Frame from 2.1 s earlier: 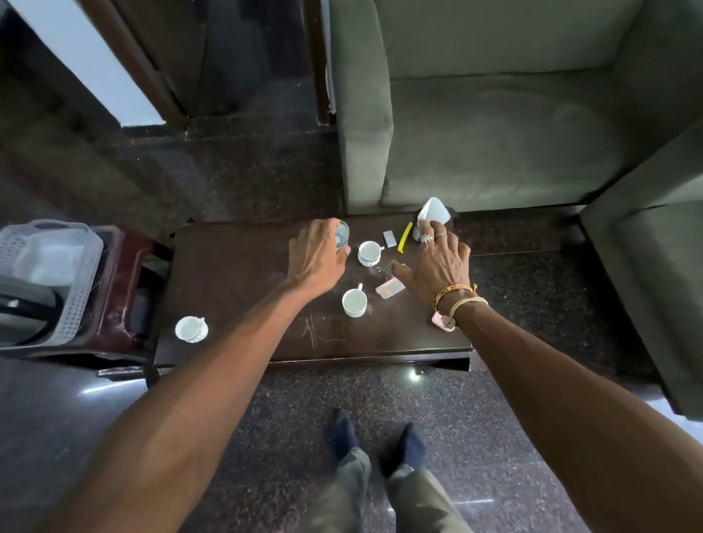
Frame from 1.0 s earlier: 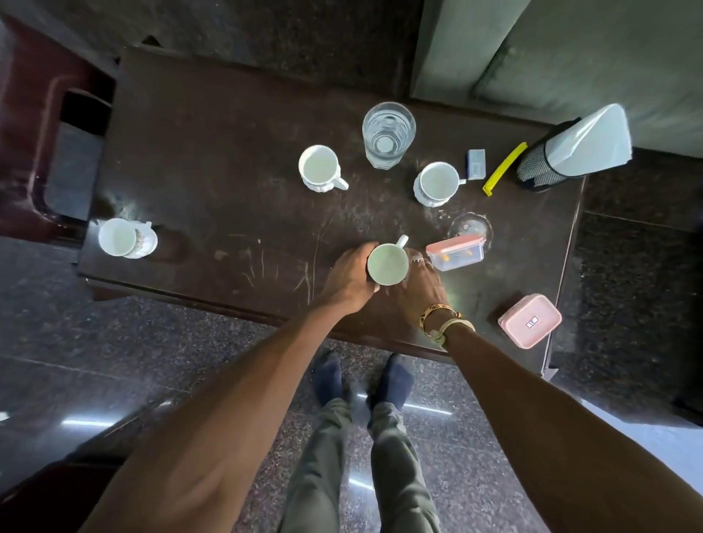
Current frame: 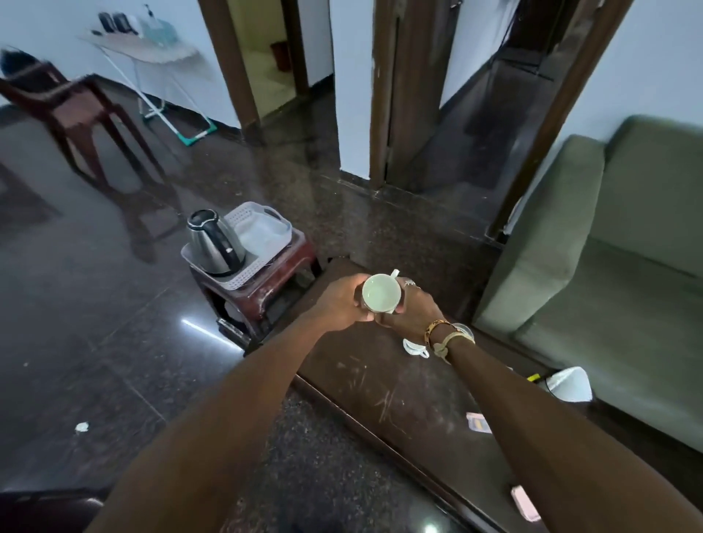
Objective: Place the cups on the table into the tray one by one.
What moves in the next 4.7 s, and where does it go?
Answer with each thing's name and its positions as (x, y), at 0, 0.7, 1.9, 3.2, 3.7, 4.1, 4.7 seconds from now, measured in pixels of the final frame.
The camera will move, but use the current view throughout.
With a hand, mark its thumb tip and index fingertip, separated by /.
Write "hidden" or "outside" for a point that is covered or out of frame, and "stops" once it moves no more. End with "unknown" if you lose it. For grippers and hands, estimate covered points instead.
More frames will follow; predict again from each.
pale green-white mug: (381, 292) (205, 263) (209, 197) (240, 196) (247, 214) (248, 218) (248, 220)
left hand: (373, 320)/(372, 282) (207, 293)/(205, 258) (207, 214)/(212, 196) (226, 198)/(240, 194) (233, 215)/(245, 212) (235, 220)/(243, 220) (231, 198)/(234, 198)
right hand: (375, 317)/(387, 288) (207, 287)/(215, 262) (207, 215)/(223, 195) (239, 207)/(249, 196) (248, 221)/(255, 213) (251, 222)/(253, 214) (255, 206)/(265, 194)

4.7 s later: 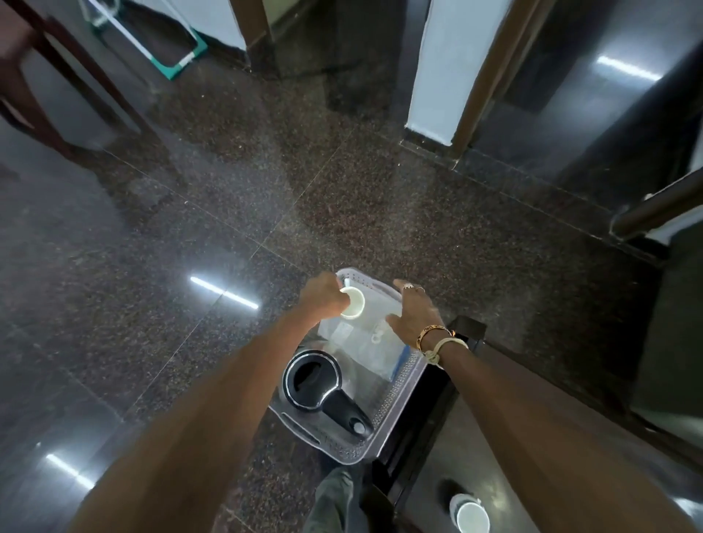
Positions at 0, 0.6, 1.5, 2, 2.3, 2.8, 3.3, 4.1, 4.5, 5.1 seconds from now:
left hand: (340, 300)/(337, 288) (516, 369)/(509, 338) outside outside outside unknown
right hand: (389, 316)/(397, 282) (557, 402)/(571, 341) outside outside unknown

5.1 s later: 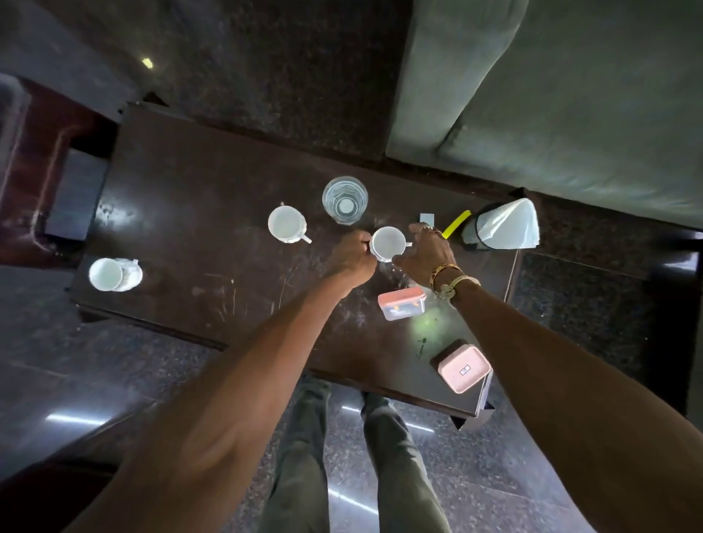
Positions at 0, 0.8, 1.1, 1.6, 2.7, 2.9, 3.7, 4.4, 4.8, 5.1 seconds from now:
white teacup: (388, 244) (390, 238) (372, 200) outside outside outside outside outside outside outside
left hand: (370, 259)/(369, 237) (383, 256)/(387, 226) (368, 226)/(367, 188) (0, 310)/(3, 259) outside outside outside outside outside outside
right hand: (394, 260)/(411, 232) (386, 256)/(392, 233) (366, 226)/(372, 192) outside outside outside outside outside outside outside

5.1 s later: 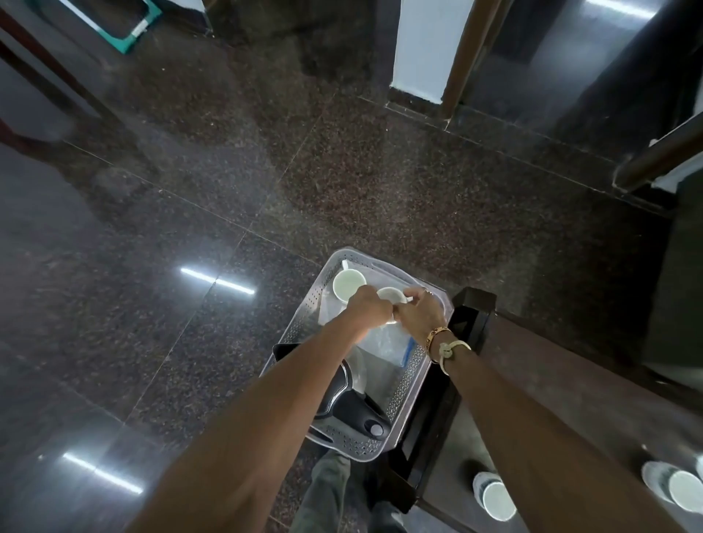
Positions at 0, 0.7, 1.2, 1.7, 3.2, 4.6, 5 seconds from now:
left hand: (382, 306)/(379, 299) (382, 304)/(380, 292) (395, 313)/(393, 296) (567, 318)/(528, 302) unknown
right hand: (392, 311)/(398, 296) (398, 310)/(402, 296) (428, 318)/(440, 294) (569, 390)/(600, 329) unknown

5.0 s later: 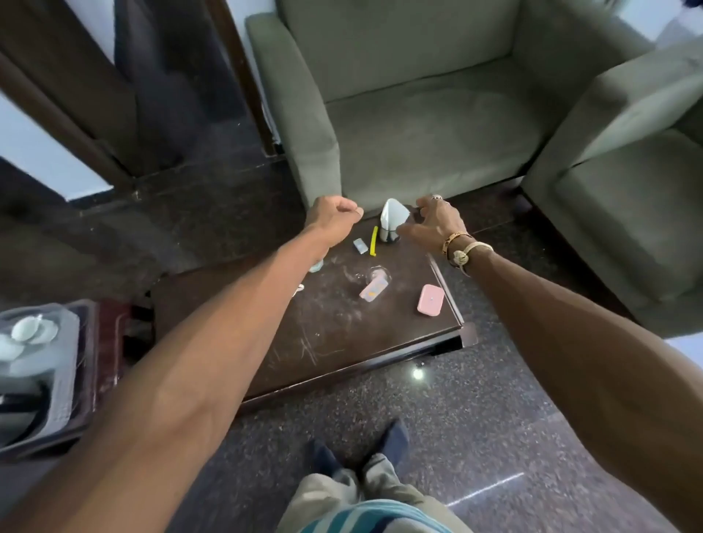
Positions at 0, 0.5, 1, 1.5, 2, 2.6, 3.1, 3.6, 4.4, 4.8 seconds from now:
white teacup: (299, 289) (299, 289) (299, 289) (299, 289) (299, 289) (289, 288) (250, 266) (129, 258) outside outside
left hand: (362, 211)/(358, 211) (249, 209)/(248, 208) (239, 255)/(237, 255) (239, 255)/(237, 256) (262, 276)/(261, 279) (273, 279)/(277, 282) (233, 256)/(238, 259) (107, 265)/(116, 262) outside unknown
right hand: (396, 230)/(415, 208) (298, 221)/(320, 192) (279, 262)/(290, 240) (267, 257)/(280, 241) (281, 283)/(295, 270) (285, 293)/(291, 284) (248, 258)/(251, 257) (135, 235)/(142, 253) outside outside

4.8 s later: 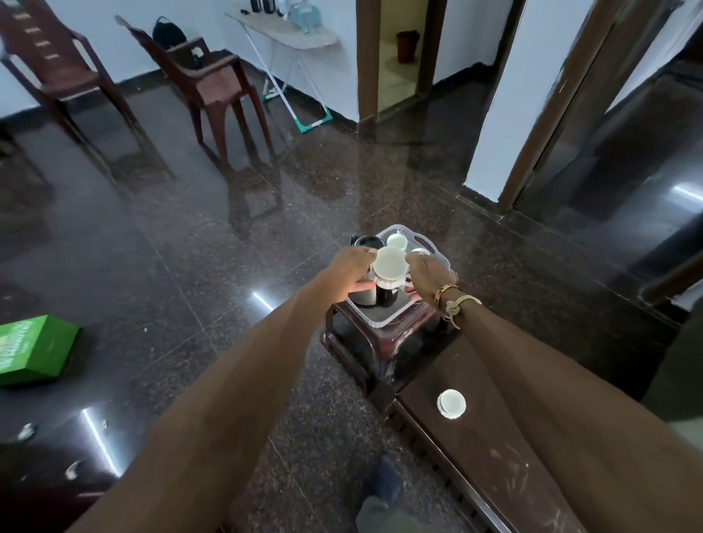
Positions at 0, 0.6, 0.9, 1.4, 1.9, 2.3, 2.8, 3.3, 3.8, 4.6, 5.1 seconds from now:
white teacup: (390, 266) (365, 205) (368, 184) (385, 197) (384, 222) (378, 233) (380, 242) (383, 249) (381, 231) hidden hidden
right hand: (409, 253)/(403, 266) (378, 198)/(375, 210) (381, 178)/(378, 188) (396, 192)/(391, 201) (391, 213)/(386, 225) (385, 227)/(380, 237) (387, 239)/(382, 249) (390, 248)/(385, 256) (399, 225)/(396, 242) (500, 196)/(512, 229) (634, 432)/(619, 460)

